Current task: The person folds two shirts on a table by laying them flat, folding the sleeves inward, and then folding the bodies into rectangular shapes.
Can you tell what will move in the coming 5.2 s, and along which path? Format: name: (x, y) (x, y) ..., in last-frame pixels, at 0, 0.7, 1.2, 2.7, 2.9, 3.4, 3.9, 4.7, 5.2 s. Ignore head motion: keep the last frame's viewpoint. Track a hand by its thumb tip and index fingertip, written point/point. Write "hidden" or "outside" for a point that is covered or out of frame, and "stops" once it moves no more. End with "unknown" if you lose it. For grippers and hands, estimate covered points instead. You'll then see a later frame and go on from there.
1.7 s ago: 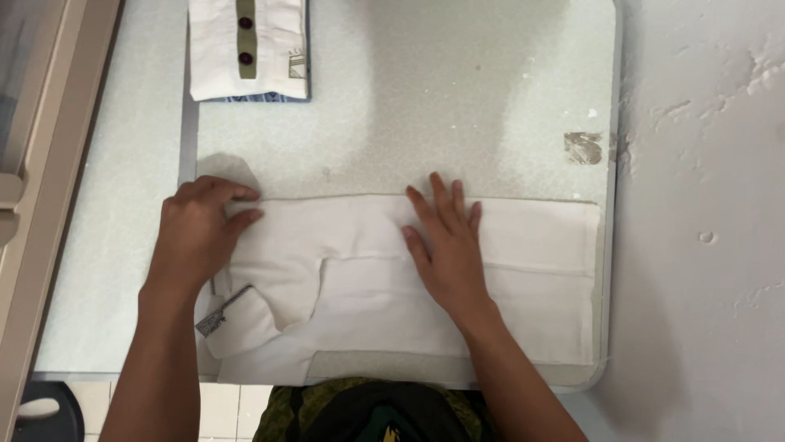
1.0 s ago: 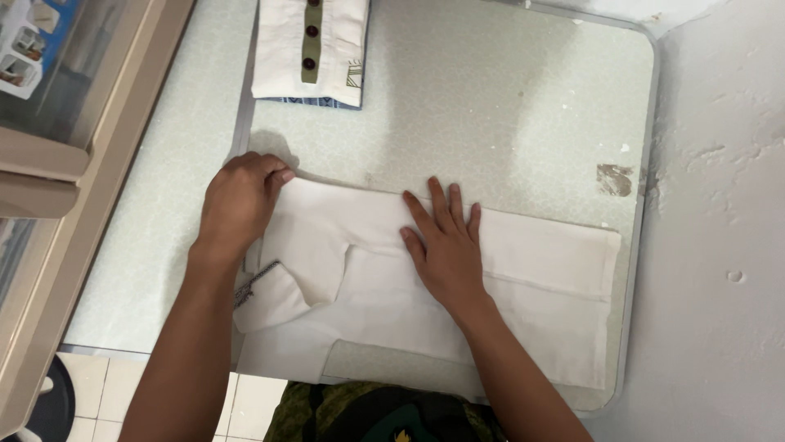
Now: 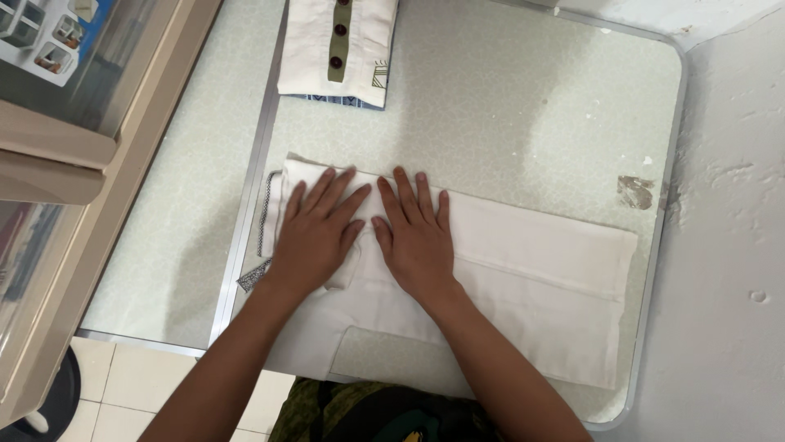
left hand: (363, 224)/(367, 190) (327, 202)/(327, 170) (312, 198)/(291, 156) (310, 196)/(290, 154) (319, 194)/(309, 149) (333, 191)/(322, 148) (380, 216)/(368, 170) (408, 210)/(404, 171) (447, 217)/(447, 178)
right hand: (375, 220)/(383, 181) (330, 204)/(333, 165) (328, 210)/(335, 167) (326, 203)/(344, 163) (320, 199)/(334, 160) (369, 206)/(376, 169) (387, 208)/(394, 170) unknown

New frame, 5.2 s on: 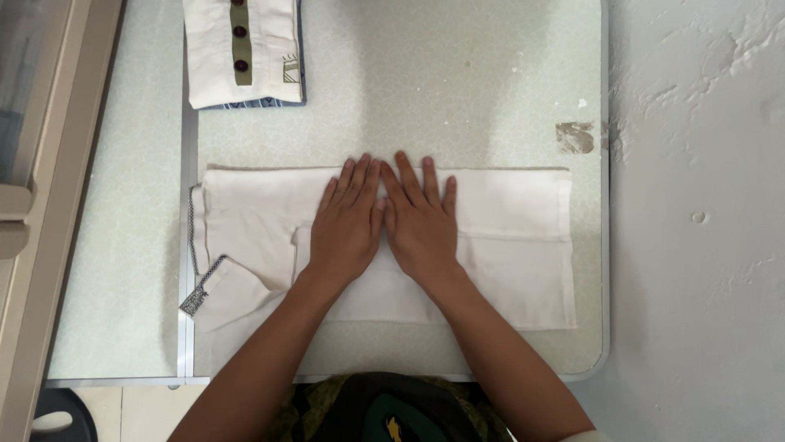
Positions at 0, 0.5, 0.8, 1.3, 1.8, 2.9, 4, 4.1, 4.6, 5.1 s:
left hand: (380, 202)/(374, 162) (407, 202)/(406, 159) (405, 203)/(407, 162) (448, 201)/(452, 160) (458, 204)/(462, 163) (287, 254)/(296, 226) (216, 276)/(189, 232) (209, 236)/(194, 199) (226, 187)/(227, 180) (242, 183)/(232, 184)
right hand: (386, 200)/(387, 164) (414, 195)/(414, 159) (434, 193)/(434, 160) (458, 192)/(460, 159) (520, 186)/(525, 154) (348, 211)/(339, 187) (246, 302)/(249, 284) (266, 276)/(271, 258) (368, 199)/(373, 209) (392, 197)/(405, 209)

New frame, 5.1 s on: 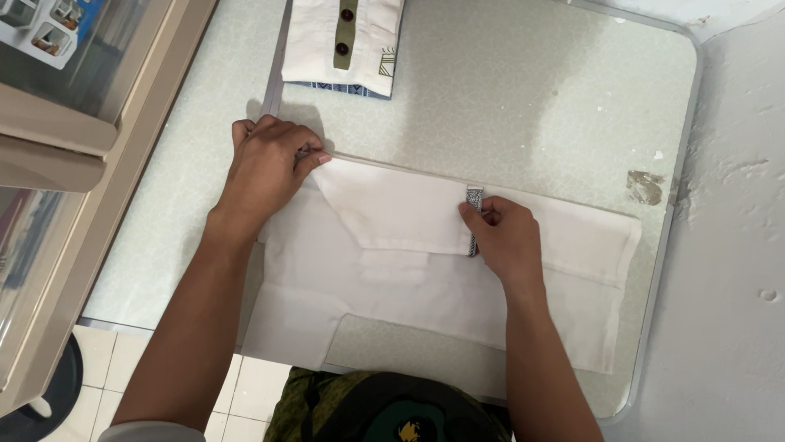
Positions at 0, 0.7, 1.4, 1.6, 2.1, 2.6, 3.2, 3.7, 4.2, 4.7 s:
white shirt with dark patterned trim: (439, 255) (437, 253) (432, 253) (432, 253) (432, 253) (432, 253) (435, 252) (440, 218) (440, 212) (440, 211)
left hand: (326, 158)/(315, 156) (308, 152)/(299, 146) (380, 211)/(381, 170) (372, 208)/(374, 166) (348, 188)/(331, 143) (361, 198)/(331, 144) (398, 208)/(390, 160) (404, 173)/(394, 128) (403, 167)/(394, 123) (402, 166)/(394, 122)
right hand: (463, 205)/(470, 219) (467, 205)/(476, 220) (396, 214)/(404, 176) (392, 217)/(400, 177) (388, 208)/(404, 165) (395, 220)/(408, 179) (498, 221)/(516, 189) (504, 184)/(521, 154) (503, 179)/(519, 149) (503, 177)/(520, 147)

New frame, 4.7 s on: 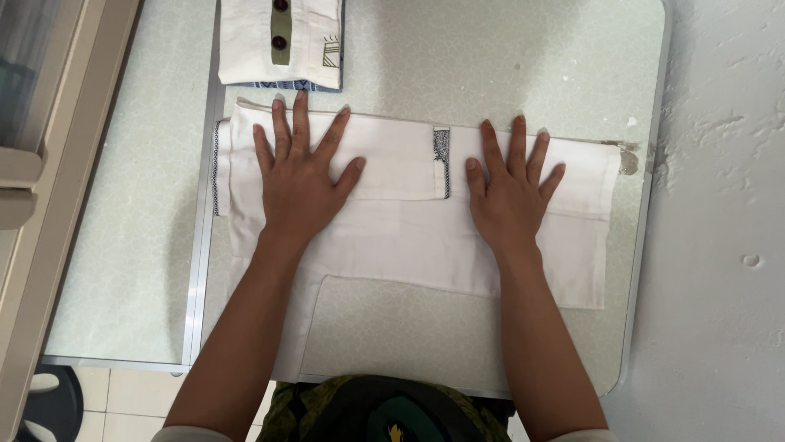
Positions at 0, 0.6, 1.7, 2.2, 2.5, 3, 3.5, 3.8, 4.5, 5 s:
white shirt with dark patterned trim: (407, 204) (407, 204) (412, 205) (410, 205) (408, 196) (408, 182) (416, 180) (417, 180) (418, 172) (420, 174)
left hand: (362, 160)/(347, 113) (352, 162)/(338, 120) (279, 297)/(270, 287) (260, 292)/(263, 263) (224, 280)/(238, 257) (229, 191)/(235, 146) (226, 157)/(260, 133) (408, 201)/(410, 185) (456, 194)/(446, 188) (457, 180)/(443, 171)
right hand: (470, 160)/(486, 125) (472, 160)/(490, 125) (344, 284)/(346, 270) (360, 268)/(359, 257) (379, 242)/(378, 233) (382, 201)/(396, 195) (395, 198)/(415, 192) (468, 210)/(481, 192) (606, 216)/(614, 198) (605, 192)/(635, 165)

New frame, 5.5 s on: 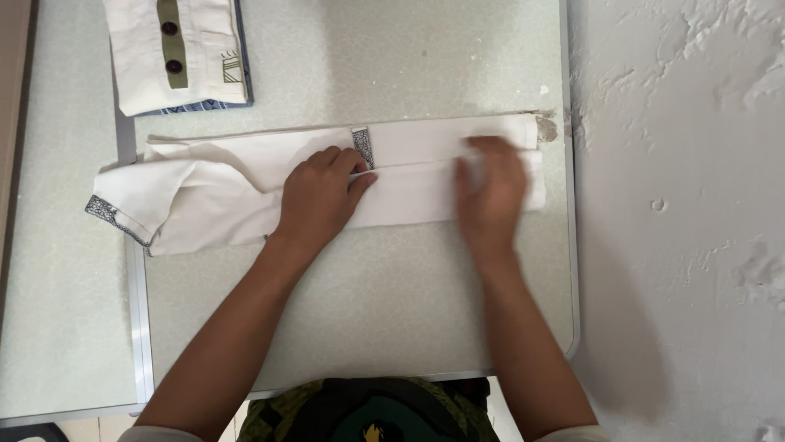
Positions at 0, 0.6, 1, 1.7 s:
white shirt with dark patterned trim: (342, 179) (338, 181) (324, 183) (308, 187)
left hand: (372, 178)/(357, 171) (324, 185)/(306, 176) (200, 203)/(181, 162) (97, 151)/(68, 107)
right hand: (456, 157)/(465, 139) (377, 196)/(383, 158) (327, 208)/(315, 191) (262, 230)/(249, 210)

